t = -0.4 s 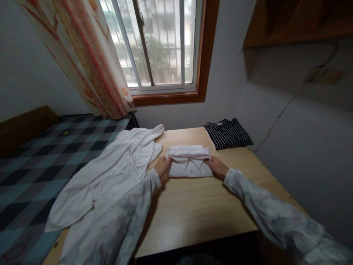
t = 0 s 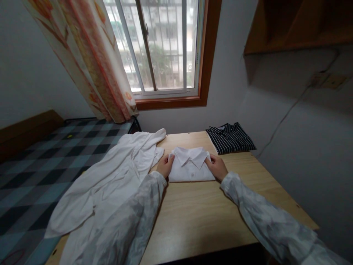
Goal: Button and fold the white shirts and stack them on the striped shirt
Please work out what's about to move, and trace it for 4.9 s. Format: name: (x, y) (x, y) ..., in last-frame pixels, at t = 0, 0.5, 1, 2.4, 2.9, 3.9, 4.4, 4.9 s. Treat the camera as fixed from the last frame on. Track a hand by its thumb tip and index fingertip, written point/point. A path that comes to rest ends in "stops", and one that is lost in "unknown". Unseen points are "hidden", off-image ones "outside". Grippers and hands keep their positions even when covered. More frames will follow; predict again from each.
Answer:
left hand: (176, 155)/(176, 160) (175, 155)/(172, 162) (177, 158)/(176, 158) (178, 152)/(173, 154) (177, 151)/(174, 155) (173, 149)/(171, 150) (177, 149)/(174, 153) unknown
right hand: (203, 158)/(202, 161) (204, 155)/(204, 158) (207, 159)/(204, 156) (203, 151)/(201, 151) (204, 148)/(202, 151) (204, 148)/(205, 148) (200, 146)/(201, 148) (203, 147)/(201, 147)

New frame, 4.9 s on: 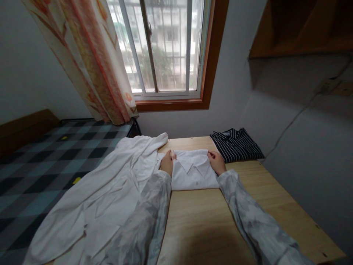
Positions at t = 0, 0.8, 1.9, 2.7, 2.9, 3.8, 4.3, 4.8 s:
white collared shirt: (194, 172) (193, 172) (194, 161) (193, 163) stops
right hand: (208, 153)/(206, 153) (209, 154)/(203, 154) (205, 147)/(208, 146) (203, 154)/(206, 154) (202, 153)/(206, 152) (203, 152)/(202, 153) (208, 152)/(207, 145) (196, 160)/(198, 148)

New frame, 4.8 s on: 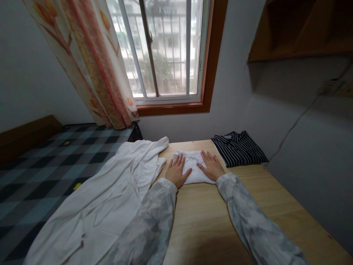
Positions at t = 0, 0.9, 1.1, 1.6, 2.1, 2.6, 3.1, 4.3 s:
white collared shirt: (194, 169) (195, 173) (196, 173) (195, 175) (199, 179) stops
left hand: (190, 169)/(186, 157) (173, 161)/(172, 156) (178, 159)/(174, 156) (181, 162)/(176, 154) (185, 161)/(185, 163) (183, 160)/(180, 165) (196, 170)/(199, 159) (185, 170)/(179, 161)
right hand: (198, 164)/(199, 152) (211, 156)/(209, 154) (214, 155)/(210, 153) (209, 166)/(210, 155) (211, 163)/(212, 160) (212, 165)/(210, 159) (200, 176)/(196, 160) (208, 170)/(209, 160)

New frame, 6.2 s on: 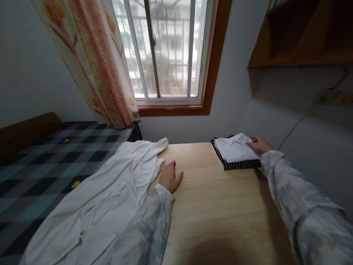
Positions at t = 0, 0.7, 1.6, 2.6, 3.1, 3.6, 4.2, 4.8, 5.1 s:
white collared shirt: (108, 197) (108, 197) (110, 199) (120, 199) (146, 193) (180, 200) (196, 224) (197, 216) (191, 214)
left hand: (181, 172)/(177, 162) (182, 174)/(178, 164) (135, 171)/(128, 171) (185, 192)/(187, 183) (136, 172)/(132, 165) (158, 176)/(158, 176) (184, 182)/(180, 182) (178, 164)/(182, 161) (176, 160)/(177, 163)
right hand: (246, 141)/(249, 137) (228, 154)/(229, 145) (205, 181)/(200, 171) (181, 171)/(181, 174) (207, 153)/(205, 154) (240, 146)/(238, 145) (209, 169)/(210, 161) (200, 149)/(201, 152) (192, 157)/(196, 152)

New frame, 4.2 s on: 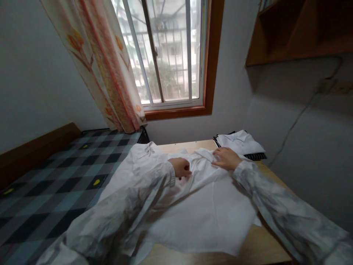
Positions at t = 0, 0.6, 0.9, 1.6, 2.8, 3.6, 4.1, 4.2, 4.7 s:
white collared shirt: (201, 204) (203, 200) (199, 200) stops
left hand: (190, 173)/(186, 174) (184, 159)/(188, 157) (182, 155)/(183, 159) (185, 162)/(183, 163) (191, 161)/(190, 158) stops
right hand: (213, 162)/(213, 155) (202, 145)/(204, 148) (196, 152)/(199, 148) (196, 153)/(195, 152) (195, 159)/(193, 157) stops

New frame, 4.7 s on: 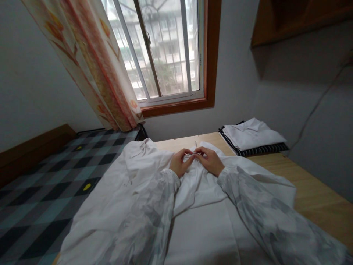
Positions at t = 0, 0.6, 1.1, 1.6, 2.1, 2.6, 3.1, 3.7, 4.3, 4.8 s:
left hand: (195, 156)/(192, 155) (195, 157)/(192, 157) (193, 156)/(193, 155) (192, 156)/(192, 155) (193, 156)/(192, 155) (193, 156)/(192, 156) (186, 152)/(186, 152) (191, 155)/(185, 161) (194, 166)/(191, 169) (196, 165)/(194, 166)
right hand: (195, 154)/(194, 155) (193, 156)/(192, 157) (194, 156)/(192, 156) (195, 155)/(193, 156) (195, 154)/(195, 156) (195, 156)/(196, 157) (194, 158)/(191, 158) (195, 160)/(198, 162) (195, 163)/(195, 164) (193, 163)/(194, 164)

